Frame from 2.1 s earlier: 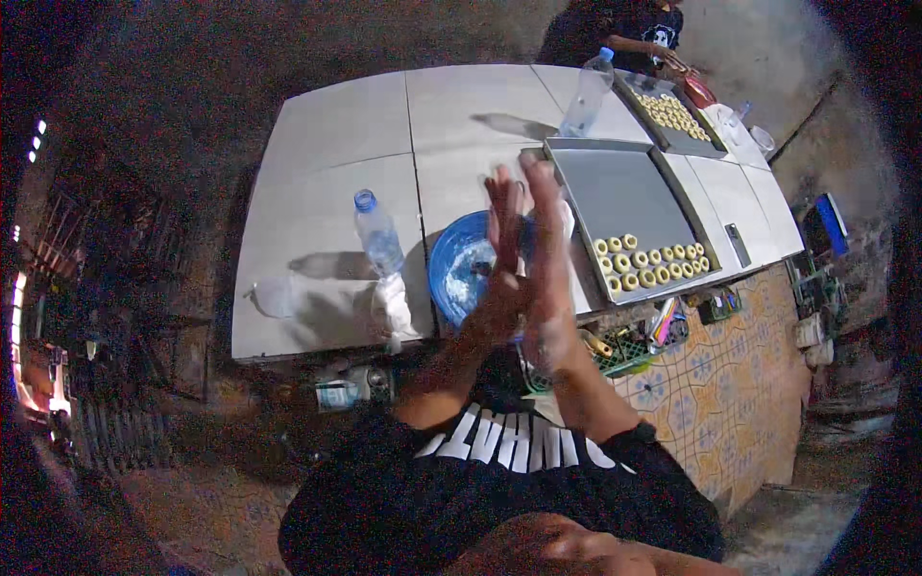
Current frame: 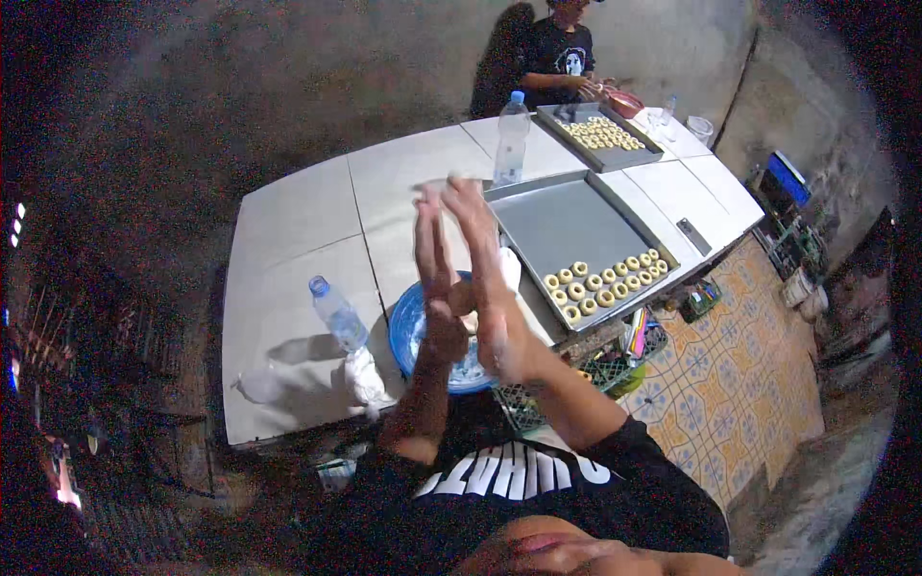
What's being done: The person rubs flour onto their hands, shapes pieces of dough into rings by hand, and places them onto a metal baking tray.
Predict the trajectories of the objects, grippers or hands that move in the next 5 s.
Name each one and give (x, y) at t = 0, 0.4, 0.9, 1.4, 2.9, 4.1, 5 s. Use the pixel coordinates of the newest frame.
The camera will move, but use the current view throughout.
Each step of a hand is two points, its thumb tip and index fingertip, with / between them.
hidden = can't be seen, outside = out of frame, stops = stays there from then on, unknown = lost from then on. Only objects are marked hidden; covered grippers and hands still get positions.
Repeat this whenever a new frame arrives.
small piece of dough: (470, 323) hidden hidden hidden hidden (492, 346) (467, 359)
right hand: (475, 341)/(451, 214) (386, 359)/(376, 262) (410, 330)/(402, 235) (418, 352)/(415, 268) (500, 326)/(496, 252) (504, 322)/(491, 251) (505, 388)/(475, 273)

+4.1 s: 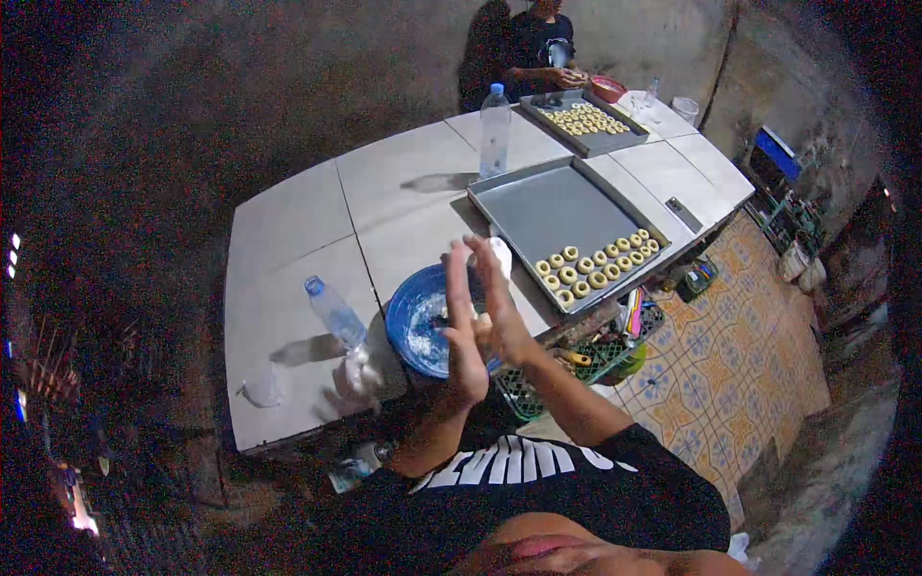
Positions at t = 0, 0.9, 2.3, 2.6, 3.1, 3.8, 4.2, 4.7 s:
small piece of dough: (483, 328) (458, 342) hidden hidden hidden hidden hidden hidden
left hand: (446, 331)/(445, 252) (412, 355)/(400, 260) (419, 372)/(406, 276) (473, 365)/(443, 265) (459, 362)/(450, 265) (446, 375)/(450, 256) (430, 346)/(453, 260) (394, 354)/(403, 266)
right hand: (491, 304)/(476, 238) (494, 365)/(461, 259) (482, 361)/(450, 259) (526, 359)/(492, 249) (491, 354)/(478, 258) (493, 351)/(486, 256) (462, 357)/(467, 256) (435, 377)/(421, 286)

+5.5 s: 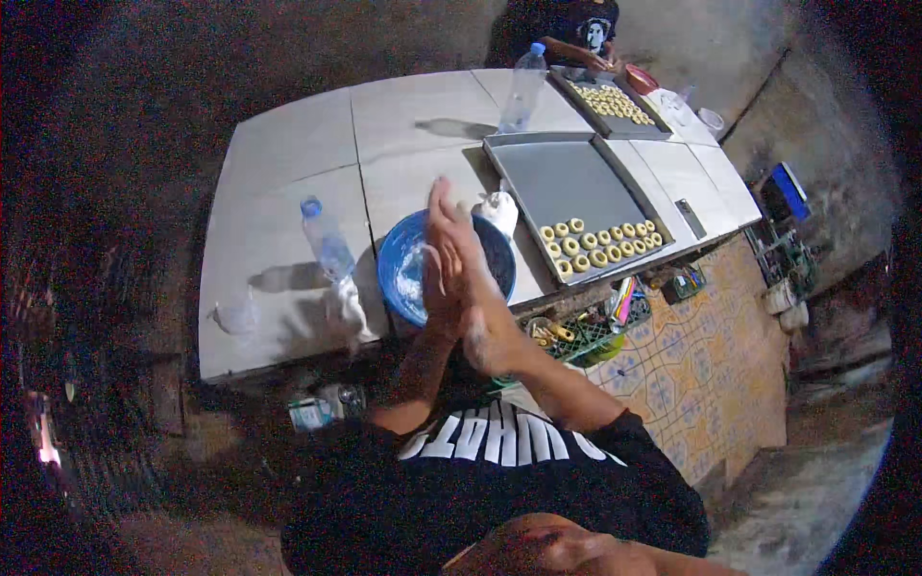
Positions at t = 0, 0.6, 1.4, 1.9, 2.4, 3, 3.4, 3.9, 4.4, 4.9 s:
left hand: (394, 256)/(430, 192) (358, 245)/(396, 186) (367, 231)/(406, 181) (341, 239)/(370, 186) (364, 240)/(380, 192) (345, 251)/(372, 193) (369, 235)/(406, 182) (367, 221)/(398, 182) (359, 224)/(396, 178) (355, 233)/(395, 178)
right hand: (472, 317)/(445, 205) (399, 287)/(389, 189) (384, 312)/(370, 225) (397, 308)/(379, 224) (407, 284)/(380, 218) (378, 293)/(366, 207) (382, 276)/(373, 194) (457, 230)/(445, 203) (430, 300)/(417, 264) (429, 304)/(423, 279)

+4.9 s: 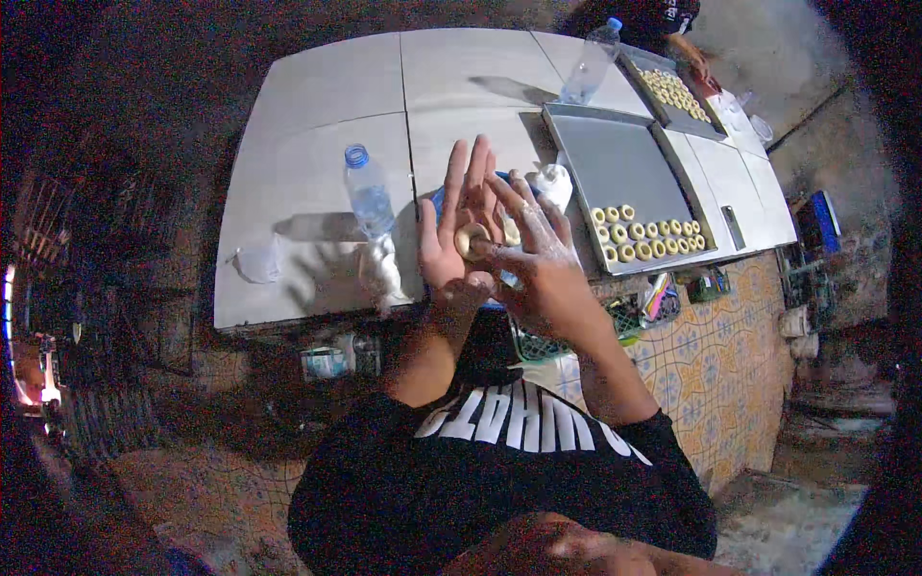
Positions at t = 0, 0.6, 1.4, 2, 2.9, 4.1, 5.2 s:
small piece of dough: (470, 240) (476, 249) (500, 263) (518, 267) (589, 267) (623, 225) (623, 254)
left hand: (413, 197)/(462, 142) (423, 191)/(474, 151) (436, 196)/(493, 161) (463, 194)/(524, 171) (517, 209)/(573, 185) (575, 179)/(622, 174) (587, 207)/(635, 200)
right hand: (481, 284)/(478, 256) (478, 289)/(478, 243) (489, 310)/(487, 253) (507, 302)/(517, 256) (597, 317)/(585, 269) (637, 281)/(636, 236) (636, 292)/(635, 259)

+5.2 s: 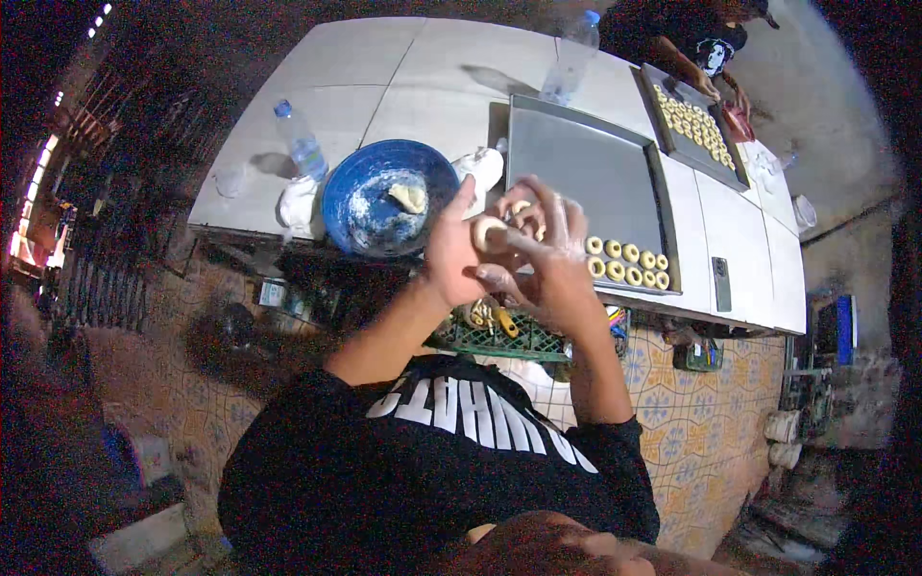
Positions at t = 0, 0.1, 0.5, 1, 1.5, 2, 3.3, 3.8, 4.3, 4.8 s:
small piece of dough: (488, 235) (486, 246) (488, 239) (484, 242) (474, 241) (467, 240) (478, 257) (477, 250) (489, 254) (460, 245)
left hand: (465, 178)/(529, 181) (465, 179)/(531, 184) (469, 177)/(533, 180) (477, 179)/(539, 193) (463, 183)/(528, 196) (441, 180)/(502, 182) (458, 188)/(526, 190) (455, 184)/(518, 185) (475, 191)/(528, 194) (455, 205)/(489, 216)
right hand: (483, 278)/(500, 242) (491, 275)/(498, 247) (490, 264)/(500, 238) (502, 267)/(494, 240) (488, 273)/(480, 246) (475, 268)/(471, 238) (479, 285)/(485, 254) (476, 277)/(490, 246) (470, 285)/(490, 257) (454, 277)/(463, 244)

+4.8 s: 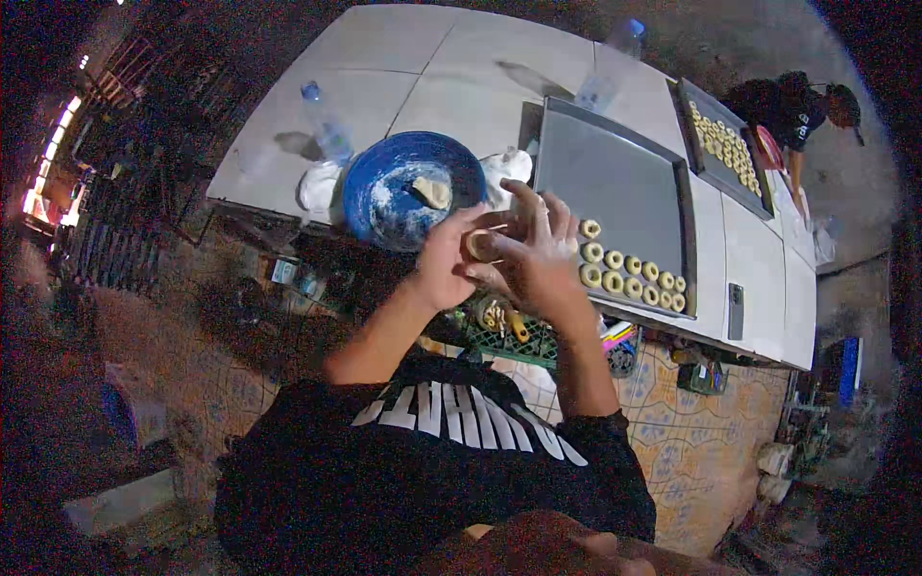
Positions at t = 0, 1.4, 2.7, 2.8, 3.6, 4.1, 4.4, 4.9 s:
small piece of dough: (480, 245) (510, 279) hidden hidden (508, 275) (506, 261) (506, 263) (522, 280)
left hand: (478, 203)/(511, 218) (539, 266)/(547, 267) (532, 235)/(540, 253) (533, 236)/(540, 252) (499, 199)/(555, 215) (504, 202)/(550, 218) (499, 202)/(541, 214) (512, 220)/(549, 237)
right hand: (470, 276)/(483, 244) (561, 276)/(513, 264) (511, 301)/(519, 263) (519, 299)/(519, 261) (492, 307)/(513, 271) (490, 293)/(506, 265) (493, 294)/(508, 268) (518, 298)/(512, 279)

